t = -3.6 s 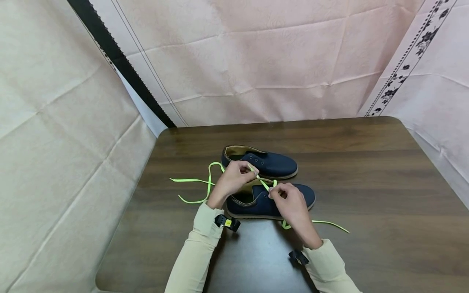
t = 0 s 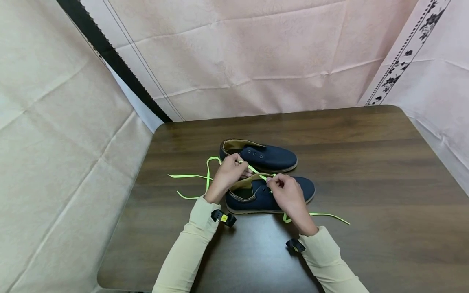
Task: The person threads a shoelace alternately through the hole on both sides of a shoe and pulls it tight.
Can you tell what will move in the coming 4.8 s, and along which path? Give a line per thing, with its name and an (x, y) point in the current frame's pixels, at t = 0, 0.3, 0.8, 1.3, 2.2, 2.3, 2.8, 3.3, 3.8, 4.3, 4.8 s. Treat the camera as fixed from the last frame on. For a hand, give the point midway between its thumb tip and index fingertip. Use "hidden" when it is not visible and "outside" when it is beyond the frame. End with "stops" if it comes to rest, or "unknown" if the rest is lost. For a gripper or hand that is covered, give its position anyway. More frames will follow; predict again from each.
left hand: (244, 165) (254, 168) (258, 169) (257, 175) (250, 166) (250, 166) (248, 162) (243, 161) (251, 168) (255, 175) (254, 176)
right hand: (267, 183) (268, 183) (266, 182) (267, 183) (272, 191) (274, 191) (274, 191) (278, 185) (272, 182) (272, 185) (275, 179)

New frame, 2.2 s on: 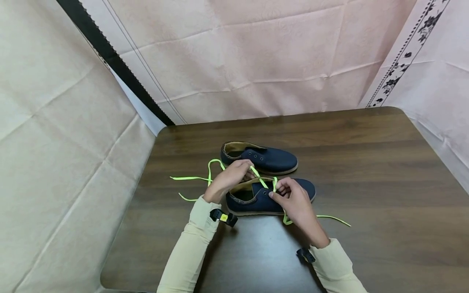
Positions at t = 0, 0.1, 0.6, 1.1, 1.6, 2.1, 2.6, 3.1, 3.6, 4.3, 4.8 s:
left hand: (251, 168) (251, 167) (249, 164) (244, 163) (251, 170) (256, 176) (255, 177) (255, 177) (253, 171) (255, 174) (242, 168)
right hand: (272, 192) (274, 192) (274, 192) (278, 186) (272, 183) (272, 186) (275, 180) (272, 177) (273, 175) (277, 184) (282, 186)

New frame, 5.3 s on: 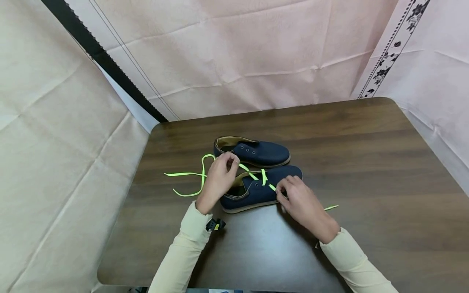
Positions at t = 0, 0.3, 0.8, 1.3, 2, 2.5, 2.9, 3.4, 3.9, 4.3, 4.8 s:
left hand: (238, 161) (249, 171) (265, 190) (252, 187) (285, 210) (278, 206) (280, 201) (275, 195) (250, 165) (264, 165) (261, 166)
right hand: (277, 193) (278, 192) (298, 204) (312, 228) (301, 205) (285, 187) (277, 197) (282, 179) (274, 162) (266, 161) (260, 163)

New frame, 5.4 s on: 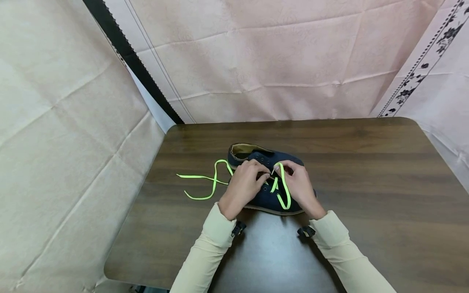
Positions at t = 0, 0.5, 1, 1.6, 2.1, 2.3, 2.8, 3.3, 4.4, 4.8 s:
left hand: (268, 174) (266, 174) (268, 178) (267, 178) (267, 184) (262, 186) (257, 191) (255, 191) (252, 186) (256, 184)
right hand: (273, 166) (271, 168) (270, 175) (269, 174) (268, 172) (268, 173) (272, 173) (273, 176) (280, 171) (262, 194)

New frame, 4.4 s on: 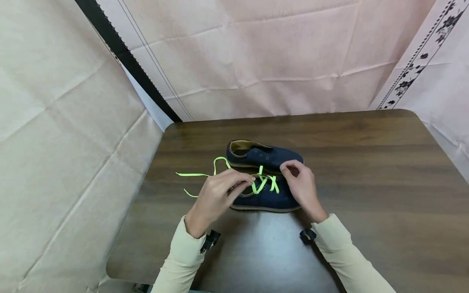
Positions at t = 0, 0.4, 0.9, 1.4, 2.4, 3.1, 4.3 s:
left hand: (251, 184) (254, 181) (263, 195) (267, 172) (257, 185) (262, 189) (261, 192)
right hand: (279, 168) (261, 191) (259, 180) (264, 180) (269, 181) (269, 178) (269, 186)

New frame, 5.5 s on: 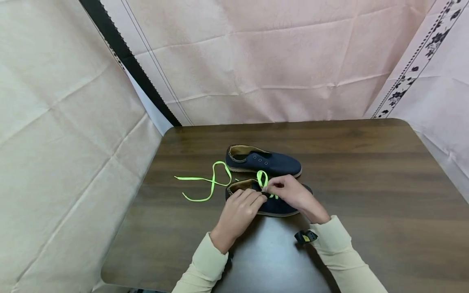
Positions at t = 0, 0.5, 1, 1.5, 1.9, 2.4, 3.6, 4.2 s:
left hand: (262, 198) (262, 202) (261, 209) (261, 224) (255, 229) (247, 233) (257, 179) (259, 170)
right hand: (264, 190) (265, 184) (265, 184) (264, 188) (272, 185) (272, 194) stops

